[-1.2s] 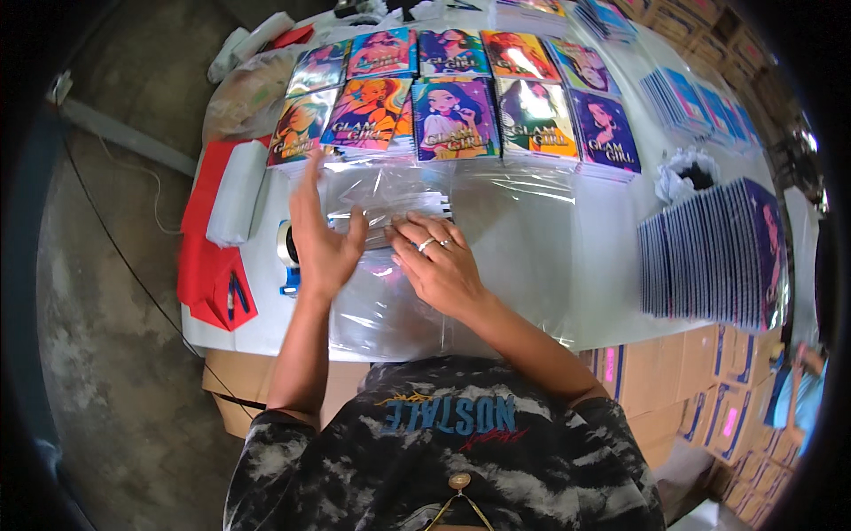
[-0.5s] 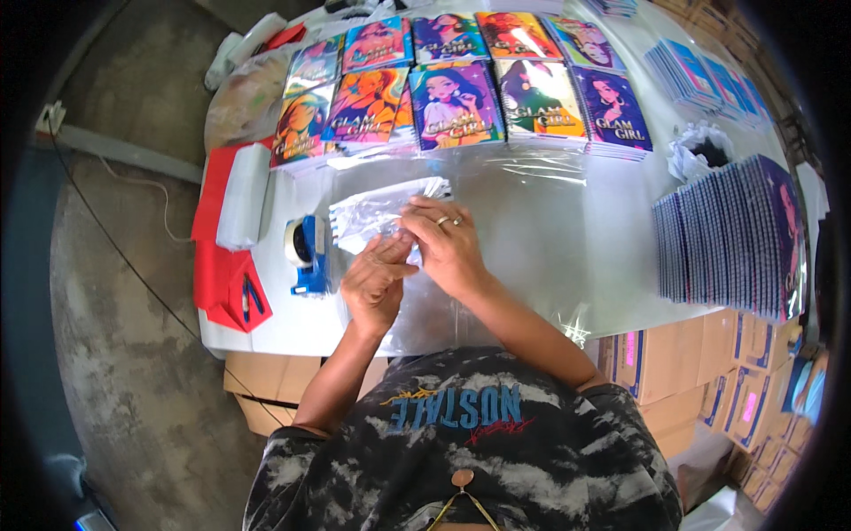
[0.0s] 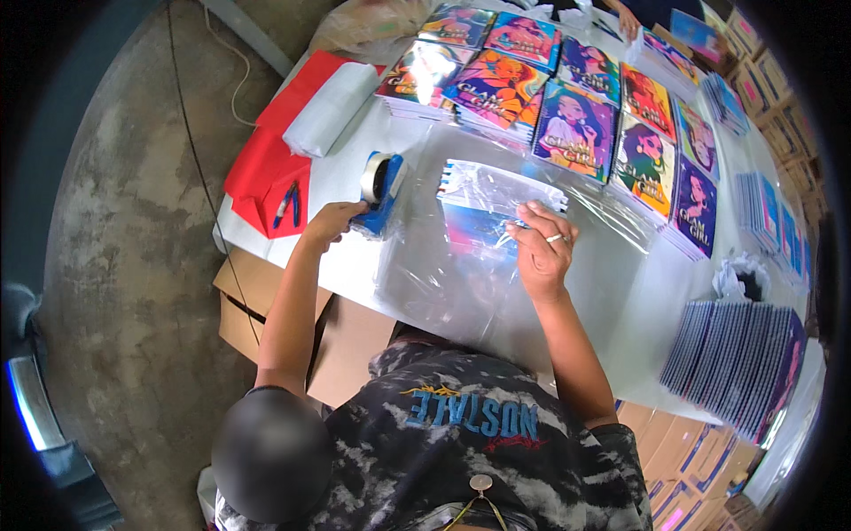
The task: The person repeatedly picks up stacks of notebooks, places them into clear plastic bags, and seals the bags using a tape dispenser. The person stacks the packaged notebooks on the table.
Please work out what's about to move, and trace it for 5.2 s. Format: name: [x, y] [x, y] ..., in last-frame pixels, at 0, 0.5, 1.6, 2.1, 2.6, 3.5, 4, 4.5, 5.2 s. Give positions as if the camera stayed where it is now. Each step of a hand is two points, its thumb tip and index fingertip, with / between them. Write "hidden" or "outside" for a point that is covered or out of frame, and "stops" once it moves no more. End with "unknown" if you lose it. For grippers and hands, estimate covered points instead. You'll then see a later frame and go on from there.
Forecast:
plastic-wrapped notebook bundle: [499, 210] [502, 209] [800, 373] [796, 387] stops
dark purple Glam Girl notebook: [695, 206] [695, 206] [695, 206] [695, 206] [709, 207] [565, 244] [545, 257] [545, 257] hidden
green and yellow sunglasses-girl notebook: [645, 166] [645, 166] [645, 166] [645, 166] [645, 166] [549, 49] [509, 237] [509, 237] hidden
violet Glam Girl notebook: [576, 130] [576, 130] [576, 130] [576, 130] [576, 130] [576, 130] [584, 133] [607, 105] [522, 249]
orange and purple Glam Girl notebook: [497, 88] [497, 88] [497, 88] [497, 88] [497, 88] [497, 88] [497, 88] [438, 72] [466, 202]
golden-haired Glam Girl notebook: [424, 73] [424, 73] [424, 73] [424, 73] [424, 73] [424, 73] [424, 73] [418, 96] [490, 216]
left hand: [358, 203]/[363, 215] [392, 203]/[402, 220] unknown

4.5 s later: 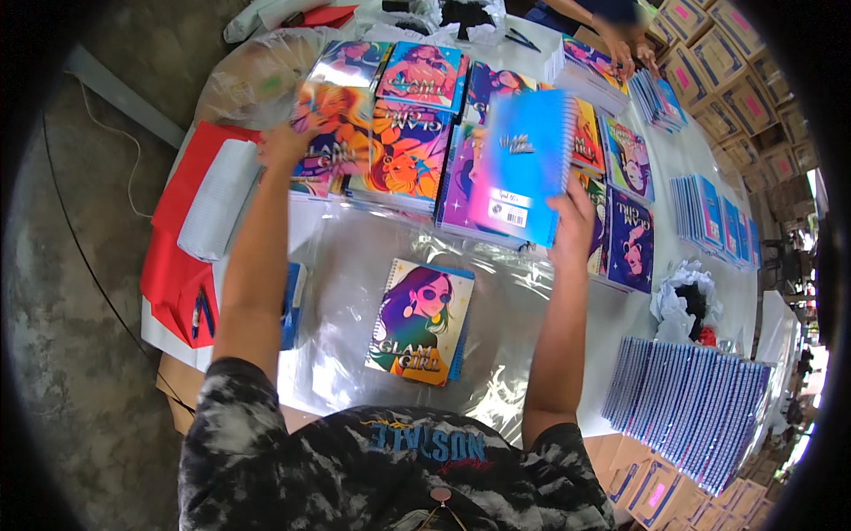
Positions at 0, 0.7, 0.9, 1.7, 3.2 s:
violet Glam Girl notebook: [525, 166] [439, 330] [450, 332] [470, 308] [470, 308]
orange and purple Glam Girl notebook: [332, 130] [373, 295] [383, 353] [418, 328] hidden
golden-haired Glam Girl notebook: [311, 166] [402, 294] stops
teal and navy Glam Girl notebook: [496, 90] [496, 90] [496, 90] [497, 95] [416, 352]
purple and yellow Glam Girl notebook: [350, 64] [350, 64] [350, 64] [352, 64] [257, 281]
left hand: [322, 136]/[297, 132] [338, 306]/[333, 290] [387, 308]/[402, 301] [355, 58]/[324, 46] [260, 343]/[256, 329]
right hand: [538, 199]/[531, 175] [464, 321]/[474, 296] [487, 306]/[505, 283] [471, 104]/[494, 87] [481, 335]/[470, 333]

